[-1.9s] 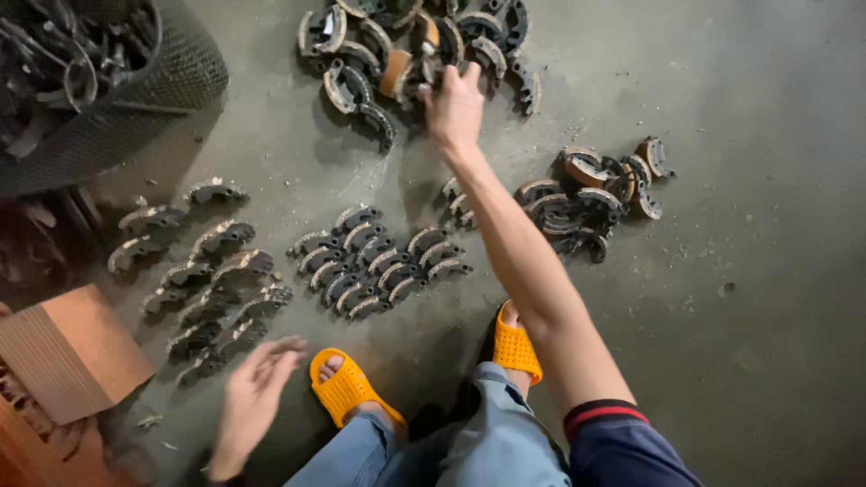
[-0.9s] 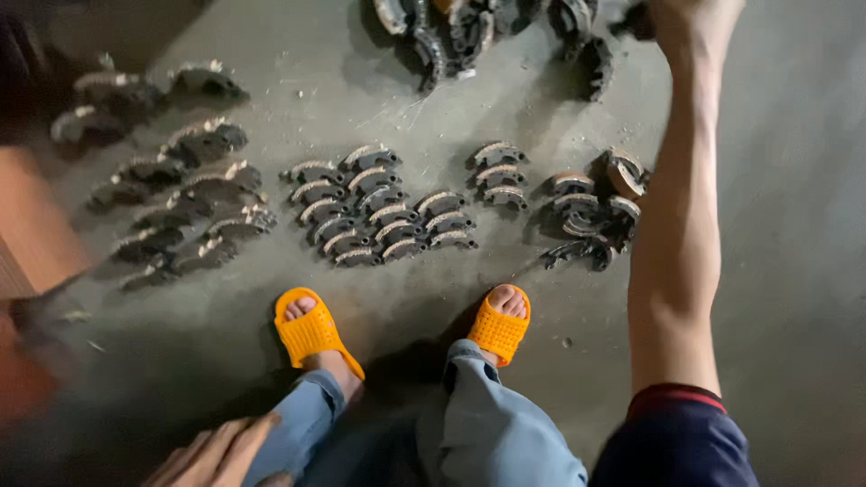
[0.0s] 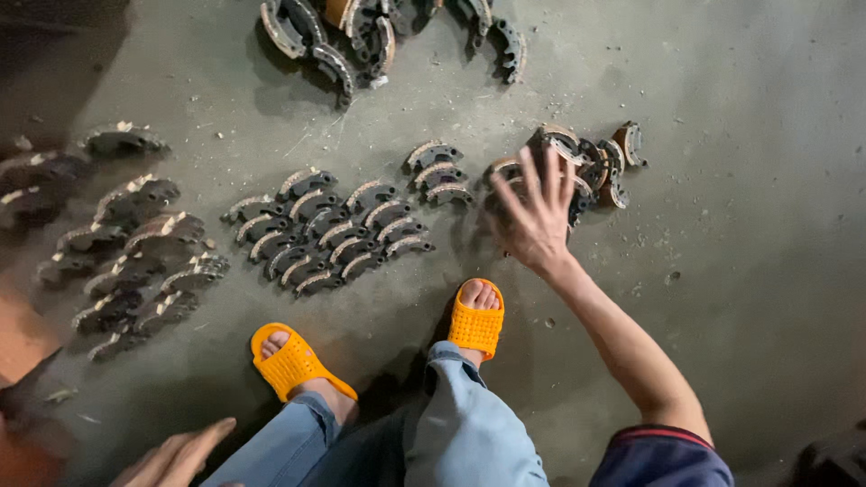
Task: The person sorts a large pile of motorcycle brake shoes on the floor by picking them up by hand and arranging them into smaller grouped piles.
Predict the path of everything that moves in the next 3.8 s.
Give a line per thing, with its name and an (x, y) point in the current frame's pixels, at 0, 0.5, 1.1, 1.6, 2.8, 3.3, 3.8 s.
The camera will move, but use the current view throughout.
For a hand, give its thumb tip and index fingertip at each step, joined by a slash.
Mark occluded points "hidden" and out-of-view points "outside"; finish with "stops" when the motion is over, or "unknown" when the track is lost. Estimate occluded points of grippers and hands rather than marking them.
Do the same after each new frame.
curved brake shoe with pale lining: (510, 49) (510, 49) (518, 57) (361, 174) stops
small heap of brake shoes: (575, 176) (626, 145) (634, 144) stops
dark curved brake shoe: (475, 14) (475, 14) (475, 14) (475, 14) outside (638, 83) hidden
left hand: (236, 469)/(236, 419) (220, 450)/(215, 393) (248, 486)/(226, 419) outside/(234, 436) unknown
right hand: (486, 202)/(497, 168) (557, 153)/(574, 121) (501, 69)/(515, 50) (358, 189)/(343, 165) outside (611, 91)/(656, 79) outside

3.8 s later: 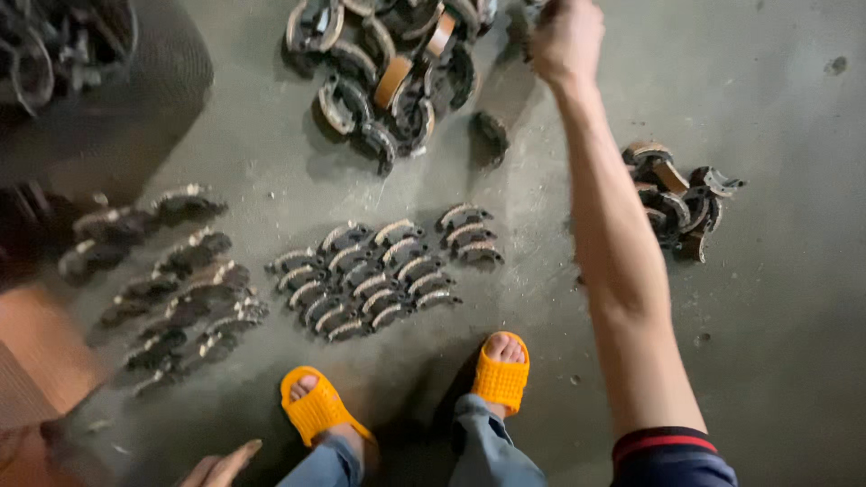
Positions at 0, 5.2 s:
grey curved brake shoe: (536, 23) (388, 212)
left hand: (256, 460)/(256, 439) (246, 475)/(251, 462)
right hand: (534, 24)/(536, 24) (485, 101)/(502, 61)

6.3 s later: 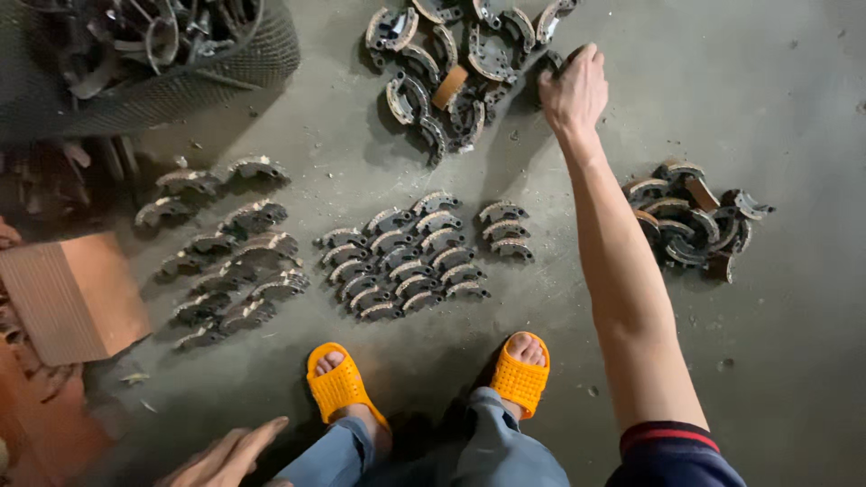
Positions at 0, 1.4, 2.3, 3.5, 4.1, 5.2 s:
dark curved brake shoe: (544, 68) (608, 267) hidden hidden hidden hidden
worn brake shoe with tan lining: (511, 249) (511, 249) (520, 266) (505, 210) (366, 250) (286, 306)
left hand: (290, 477)/(284, 417) (333, 453)/(326, 393) (325, 461)/(313, 400) (360, 391)/(362, 390) (355, 363)/(342, 344) (311, 357)/(315, 354)
right hand: (554, 71)/(579, 60) (590, 263)/(594, 253) (523, 270)/(525, 253) (516, 217)/(524, 207) (367, 267)/(369, 247) (307, 325)/(299, 301)

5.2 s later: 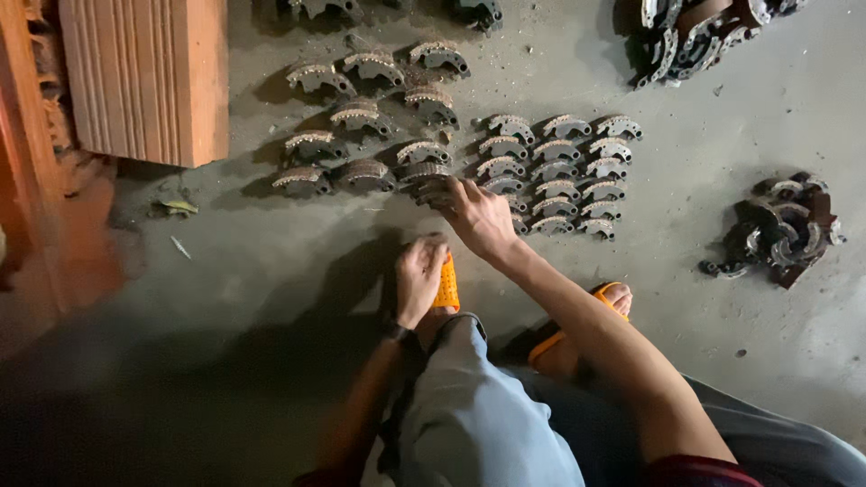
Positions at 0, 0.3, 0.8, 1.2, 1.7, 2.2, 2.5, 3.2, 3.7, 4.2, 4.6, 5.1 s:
left hand: (444, 246)/(446, 244) (416, 224)/(414, 218) (415, 212)/(403, 192) (418, 225)/(408, 204) (426, 230)/(424, 216) (431, 229)/(432, 217) (434, 235)/(436, 226) (438, 242)/(442, 244) (469, 250)/(474, 248) (573, 267)/(568, 271) (558, 316)/(555, 329) (569, 319)/(565, 332)
right hand: (443, 212)/(450, 181) (438, 189)/(441, 175) (437, 182)/(436, 173) (424, 173)/(435, 163) (435, 158)/(429, 142) (435, 176)/(430, 170) (430, 205)/(424, 187) (413, 195)/(420, 186) (683, 90)/(670, 70) (602, 286)/(600, 276) (586, 305)/(586, 300) (568, 296)/(563, 289)

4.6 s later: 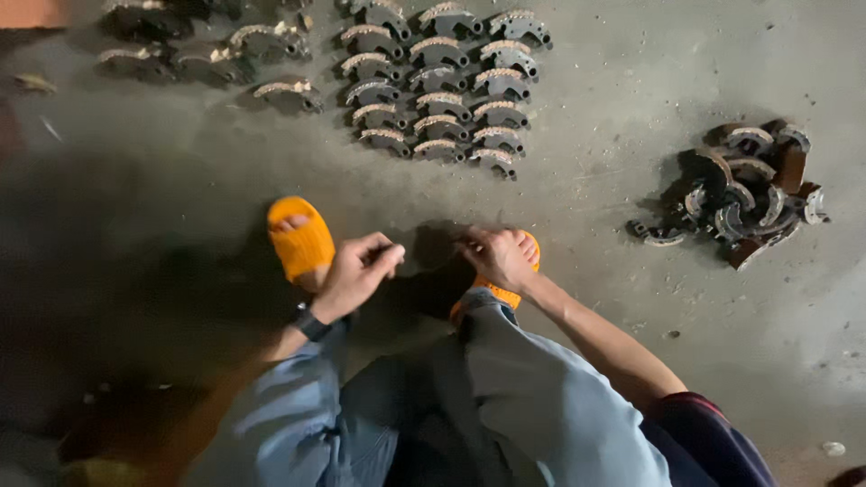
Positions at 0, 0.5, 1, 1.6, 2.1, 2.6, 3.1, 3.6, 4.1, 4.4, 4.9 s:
curved brake shoe with pale lining: (506, 55) (506, 55) (506, 55) (506, 55) (506, 55) (506, 55) (503, 52) (562, 43) (503, 13) (378, 10) outside
grey curved brake shoe: (518, 27) (518, 27) (518, 27) (518, 27) (518, 27) (518, 27) (518, 27) (518, 27) (488, 15) (377, 11) outside
black brake shoe with pale lining: (442, 104) (442, 104) (442, 104) (442, 104) (451, 108) (592, 80) (610, 82) stops
left hand: (403, 251)/(399, 265) (420, 257)/(416, 272) (374, 257)/(379, 248) (378, 245)/(380, 249) (392, 238)/(397, 240) (385, 224)/(391, 231) (375, 227)/(382, 234) (358, 226)/(368, 232) (352, 228)/(362, 231) (354, 230)/(362, 237) (342, 237)/(348, 245)
right hand: (459, 248)/(462, 243) (441, 234)/(437, 226) (448, 163)/(449, 157) (440, 108)/(443, 93) (458, 120)/(460, 99) (571, 61)/(580, 40) (515, 61)/(519, 32) (568, 61)/(581, 39) (502, 22)/outside (386, 19)/outside (383, 14)/outside

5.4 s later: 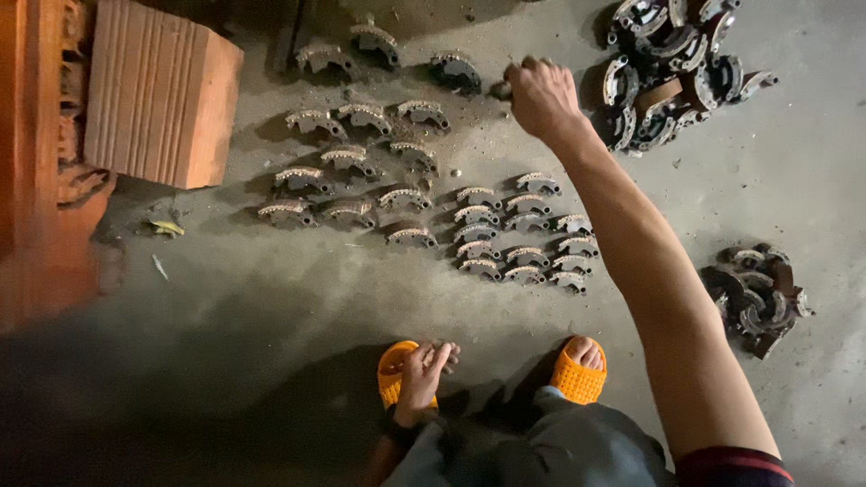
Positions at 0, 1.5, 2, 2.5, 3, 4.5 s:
curved brake shoe with tan lining: (478, 250) (478, 250) (478, 250) (478, 250) (482, 250) (521, 249)
left hand: (446, 346)/(456, 349) (450, 338)/(455, 338) (470, 342)/(472, 345) stops

